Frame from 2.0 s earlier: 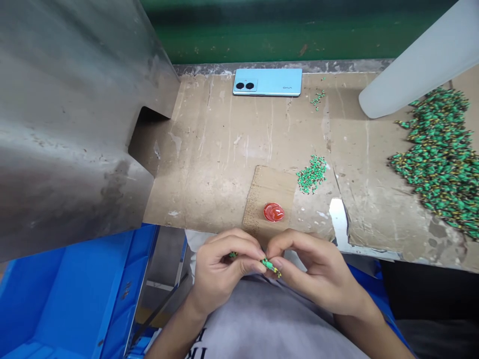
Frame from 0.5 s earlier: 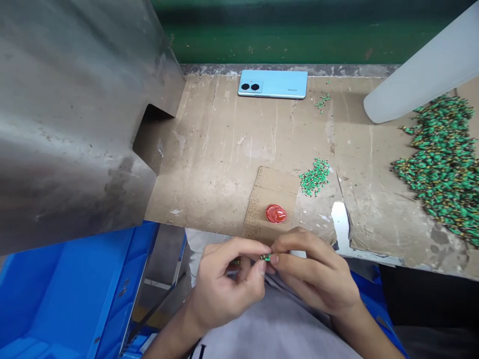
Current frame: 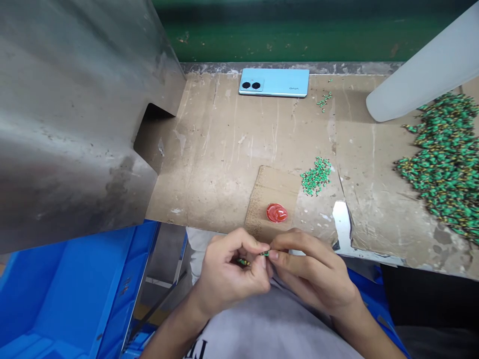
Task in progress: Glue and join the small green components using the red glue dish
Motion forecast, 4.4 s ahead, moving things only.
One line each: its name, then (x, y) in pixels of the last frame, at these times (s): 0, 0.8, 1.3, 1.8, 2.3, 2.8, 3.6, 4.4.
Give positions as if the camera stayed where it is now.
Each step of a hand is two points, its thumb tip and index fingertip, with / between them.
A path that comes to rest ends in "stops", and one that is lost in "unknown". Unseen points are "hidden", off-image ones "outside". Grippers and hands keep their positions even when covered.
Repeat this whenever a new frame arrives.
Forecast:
green and gold toy body: (265, 253) (268, 252) (272, 256) (408, 191) hidden hidden hidden hidden
green and gold toy body: (242, 262) (236, 250) (225, 229) (215, 212) (219, 208) (234, 222) (246, 222) (268, 243)
tiny green component: hidden hidden hidden hidden hidden hidden (333, 197) (288, 246)
left hand: (265, 256)/(266, 262) (271, 258)/(250, 256) (258, 255)/(248, 271) (226, 213)/(222, 205) (225, 205)/(219, 199) (243, 225)/(241, 222) (242, 218)/(252, 219) (296, 252)/(284, 251)
right hand: (277, 259)/(268, 267) (275, 259)/(265, 253) (276, 261)/(268, 260) (411, 193)/(411, 193) outside (336, 182)/(334, 177) (335, 197)/(334, 201) (294, 246)/(286, 248)

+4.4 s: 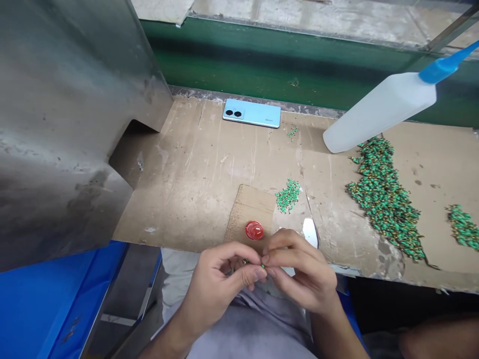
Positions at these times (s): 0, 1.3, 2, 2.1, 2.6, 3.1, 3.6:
tiny green component: (263, 265) (258, 259) (264, 244) (265, 242) (269, 232) stops
left hand: (271, 270)/(260, 271) (255, 262)/(259, 265) (254, 261)/(258, 267) (255, 261)/(259, 266) (225, 236)/(235, 229) (226, 237)/(237, 233) (227, 239)/(236, 239)
right hand: (269, 264)/(261, 267) (262, 262)/(256, 264) (261, 260)/(256, 266) (263, 258)/(259, 265) (272, 235)/(271, 241) stops

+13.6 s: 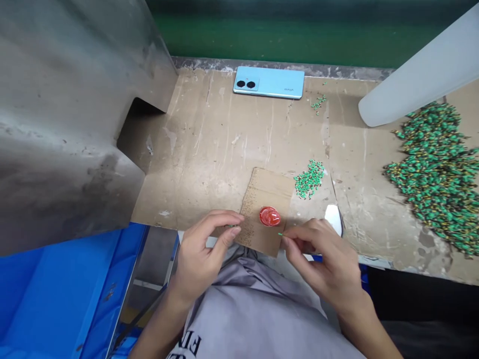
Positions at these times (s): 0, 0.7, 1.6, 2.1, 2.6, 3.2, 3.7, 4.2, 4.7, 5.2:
green and gold toy body: hidden hidden (254, 254) (259, 255) (262, 259) (256, 263) (249, 267) (251, 259) (252, 265) (254, 268)
tiny green component: (280, 234) hidden (264, 252) hidden hidden hidden hidden hidden hidden hidden
left hand: (235, 227)/(241, 224) (240, 223)/(247, 219) (262, 259)/(256, 252) (271, 264)/(261, 255) (275, 265)/(266, 260) (264, 269)/(255, 264) (253, 274)/(246, 268) (259, 271)/(246, 259) (262, 276)/(240, 266) (266, 282)/(244, 276)
right hand: (285, 236)/(282, 241) (261, 245)/(260, 255) (268, 255)/(267, 260) (267, 254)/(263, 262) (269, 256)/(267, 264) (264, 266)/(256, 267) (256, 274)/(255, 274) (257, 264)/(259, 266) (258, 270)/(251, 270) (259, 272)/(252, 270)

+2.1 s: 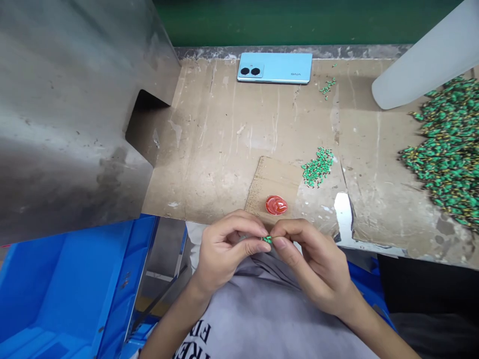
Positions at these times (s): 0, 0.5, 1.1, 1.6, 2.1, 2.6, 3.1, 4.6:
green and gold toy body: (267, 239) (270, 243) (264, 247) (258, 251) (260, 243) (261, 249) (263, 252) (264, 253)
left hand: (279, 248)/(269, 240) (284, 249)/(275, 244) (272, 253)/(264, 248) (261, 256)/(255, 252) (267, 254)/(255, 243) (271, 259)/(249, 249) (275, 265)/(253, 258) (271, 257)/(241, 266)
right hand: (275, 239)/(272, 246) (277, 240)/(275, 248) (272, 250)/(265, 251) (265, 257)/(264, 256) (266, 248)/(268, 248) (266, 253)/(260, 252) (268, 256)/(261, 253) (270, 259)/(268, 260)

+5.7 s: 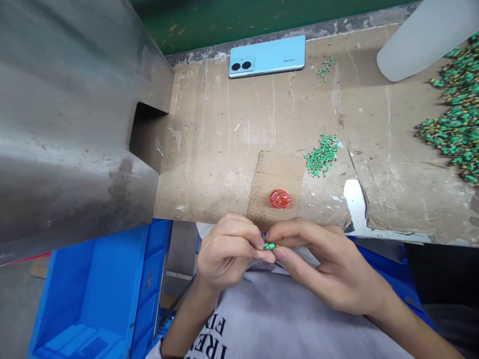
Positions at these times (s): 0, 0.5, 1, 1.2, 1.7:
left hand: (274, 254)/(265, 256) (272, 251)/(262, 263) (273, 249)/(254, 266) (284, 257)/(267, 242) (267, 247)/(276, 240)
right hand: (277, 251)/(268, 249) (280, 254)/(270, 262) (279, 253)/(268, 265) (284, 248)/(275, 257) (286, 245)/(278, 253)

